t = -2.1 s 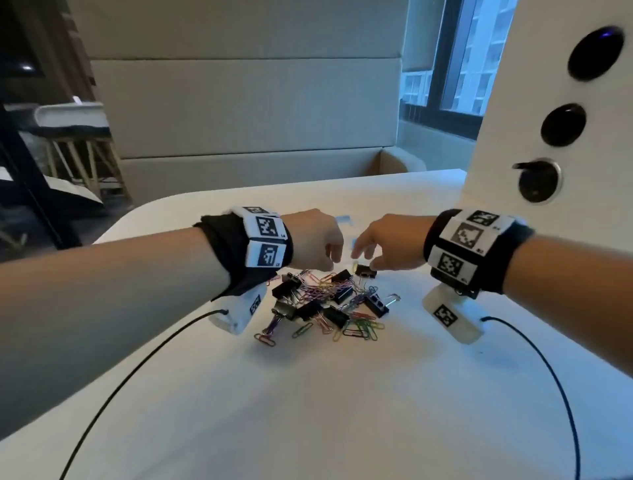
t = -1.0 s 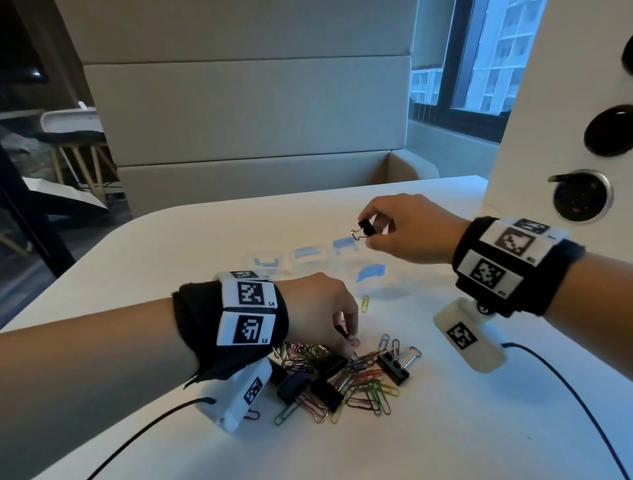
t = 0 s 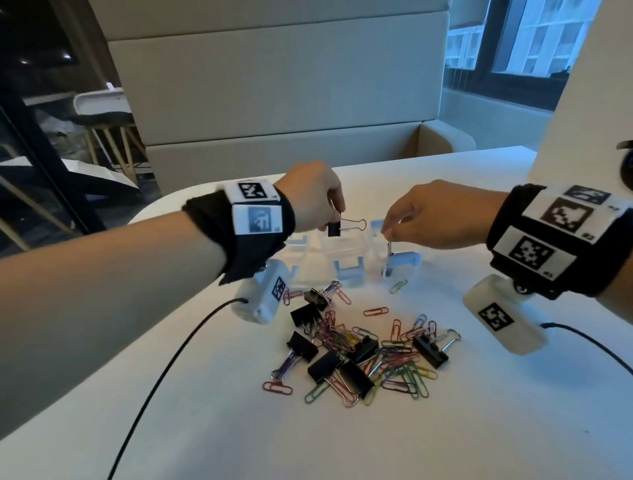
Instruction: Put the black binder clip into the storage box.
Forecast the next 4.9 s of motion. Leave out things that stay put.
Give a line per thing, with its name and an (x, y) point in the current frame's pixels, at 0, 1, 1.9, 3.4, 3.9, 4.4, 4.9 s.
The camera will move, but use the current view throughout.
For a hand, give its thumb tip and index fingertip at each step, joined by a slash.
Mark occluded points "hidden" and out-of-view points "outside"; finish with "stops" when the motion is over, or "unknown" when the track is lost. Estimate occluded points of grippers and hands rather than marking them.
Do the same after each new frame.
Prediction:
black binder clip: (430, 350) (415, 341) (403, 260) hidden hidden hidden hidden
black binder clip: (363, 350) (366, 354) (362, 259) (335, 256) (335, 256) (335, 256) hidden
black binder clip: (356, 379) (356, 379) (356, 379) (356, 379) (356, 379) (352, 409) (377, 244)
black binder clip: (302, 346) (302, 346) (302, 346) (302, 346) (302, 346) (291, 356) (329, 249)
left hand: (340, 213)/(344, 213) (353, 353)/(394, 349) (373, 268)/(378, 257) (345, 234)/(351, 237) (327, 295)/(336, 295) (290, 367)/(311, 352) (335, 254)/(332, 247)
right hand: (381, 228)/(380, 231) (414, 363)/(391, 334) (409, 272)/(389, 264) (372, 251)/(371, 244) (349, 293)/(342, 296) (355, 425)/(325, 398) (382, 247)/(359, 242)

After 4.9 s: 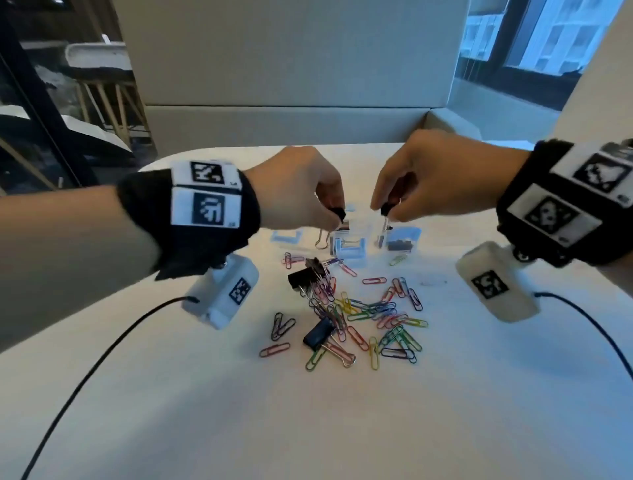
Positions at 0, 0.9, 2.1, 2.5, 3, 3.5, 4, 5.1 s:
black binder clip: (388, 209) (393, 197) (391, 235) hidden hidden hidden hidden hidden
black binder clip: (318, 334) (318, 334) (318, 334) (318, 334) (327, 341) (337, 324) (399, 192) hidden
black binder clip: (302, 279) (302, 279) (302, 279) (307, 276) (302, 282) (320, 205) (346, 222) (340, 222)
left hand: (343, 219)/(341, 213) (359, 215)/(361, 217) (343, 205)/(349, 206) (309, 285)/(315, 272) (302, 293)/(313, 278) (311, 206)/(322, 201) (339, 215)/(343, 210) (318, 275)/(327, 266)
right hand: (389, 216)/(368, 210) (396, 198)/(380, 197) (383, 222)/(374, 210) (325, 312)/(306, 307) (328, 334)/(306, 335) (330, 336)/(320, 322) (400, 199)/(396, 196) (354, 231)/(345, 228)

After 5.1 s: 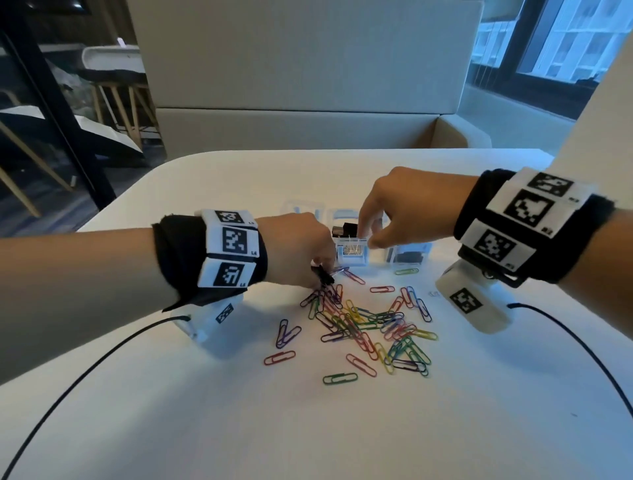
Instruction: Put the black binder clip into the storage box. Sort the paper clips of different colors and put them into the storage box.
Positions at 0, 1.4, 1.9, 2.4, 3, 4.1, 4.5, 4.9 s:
black binder clip: (322, 275) (363, 231) (361, 230) (360, 228) (360, 228) hidden hidden hidden
clear storage box with blue latches: (407, 250) (407, 250) (413, 245) (406, 240) (406, 236) (387, 212) (391, 211) (386, 200)
clear storage box with blue latches: (349, 243) (349, 243) (349, 243) (349, 243) (364, 242) (388, 246) stops
clear storage box with blue latches: (305, 210) (305, 210) (305, 210) (305, 210) (305, 210) hidden hidden (300, 230)
left hand: (326, 283)/(335, 273) (367, 224)/(360, 222) (397, 238)/(391, 227) (376, 213)/(376, 202) (362, 249)/(362, 209) (377, 259)/(360, 176) (363, 251)/(358, 177) (291, 237)/(302, 204)
right hand: (363, 239)/(354, 236) (381, 232)/(384, 233) (407, 197)/(396, 206) (402, 213)/(390, 216) (397, 268)/(381, 207) (374, 229)/(359, 179) (376, 230)/(360, 175) (380, 204)/(367, 190)

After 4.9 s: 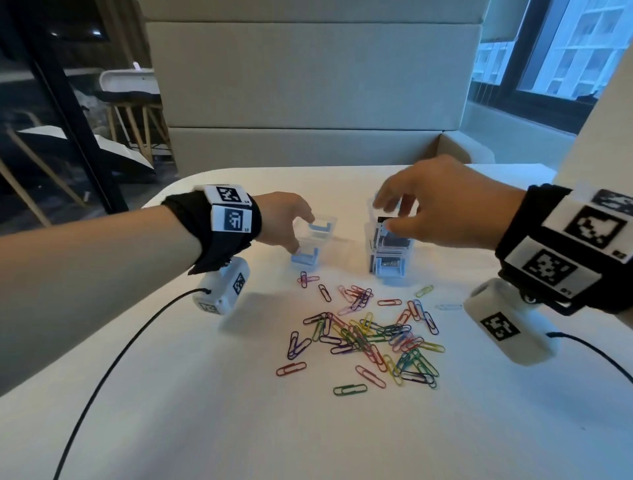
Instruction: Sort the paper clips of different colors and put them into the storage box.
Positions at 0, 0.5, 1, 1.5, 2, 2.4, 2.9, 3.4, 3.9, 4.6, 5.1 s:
clear storage box with blue latches: (311, 244) (350, 255) stops
left hand: (300, 251)/(311, 219) (351, 261)/(346, 224) (325, 299)/(324, 279) (320, 300)/(325, 302) (318, 290)/(319, 287) (341, 216)/(342, 214) (366, 302)/(364, 289) (358, 294)/(355, 298) (353, 285)/(356, 288) (346, 229)/(344, 228) (346, 329)/(352, 316)
right hand: (386, 220)/(373, 207) (389, 238)/(371, 245) (352, 316)/(337, 298) (365, 289)/(356, 288) (360, 235)/(362, 234) (353, 227)/(350, 227) (369, 307)/(371, 294) (371, 303)/(375, 299) (379, 287)/(371, 286) (365, 221)/(356, 224) (378, 351)/(370, 326)

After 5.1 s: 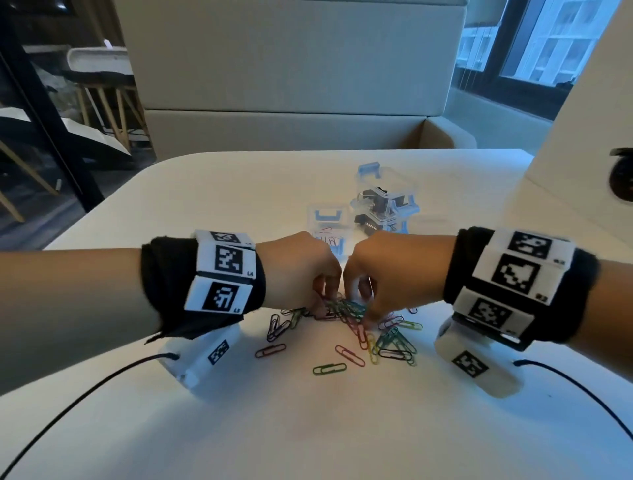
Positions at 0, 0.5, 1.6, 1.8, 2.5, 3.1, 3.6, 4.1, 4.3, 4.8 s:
red paper clip: (358, 259) (358, 259) (358, 259) (358, 259) (355, 261) (353, 276) (329, 206) hidden hidden hidden
left hand: (328, 309)/(334, 297) (324, 287)/(333, 288) (329, 198)/(321, 201) (323, 199)/(320, 198) (337, 292)/(325, 286) (323, 286)/(323, 287) (318, 208)/(317, 209) (328, 231)/(324, 233) (338, 270)/(334, 268) (347, 306)/(344, 293)
right hand: (359, 329)/(351, 306) (354, 286)/(348, 285) (330, 199)/(332, 197) (334, 201)/(334, 203) (352, 266)/(357, 251) (353, 279)/(369, 277) (342, 207)/(344, 208) (352, 234)/(349, 237) (363, 274)/(355, 272) (367, 289)/(366, 282)

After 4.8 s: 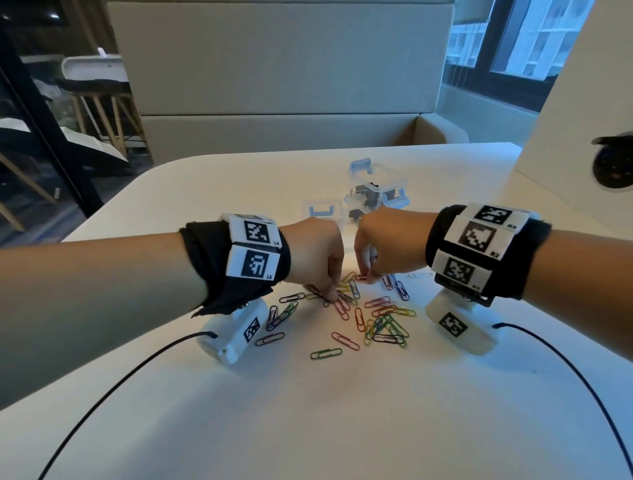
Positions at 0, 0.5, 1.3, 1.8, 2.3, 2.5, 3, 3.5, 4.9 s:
purple paper clip: (272, 317) (272, 317) (272, 317) (272, 317) (272, 317) (272, 317) (272, 317) (272, 317) (296, 325)
left hand: (342, 296)/(339, 284) (333, 290)/(335, 286) (315, 191)/(317, 192) (306, 290)/(292, 283) (299, 296)/(291, 295) (300, 297)/(287, 301) (301, 257)/(298, 260) (319, 200)/(310, 202) (254, 306)/(250, 310)
right hand: (361, 279)/(360, 273) (358, 278)/(363, 272) (323, 204)/(327, 200) (306, 278)/(300, 276) (311, 302)/(314, 299) (308, 300)/(316, 300) (318, 258)/(311, 257) (328, 199)/(332, 202) (300, 323)/(296, 322)

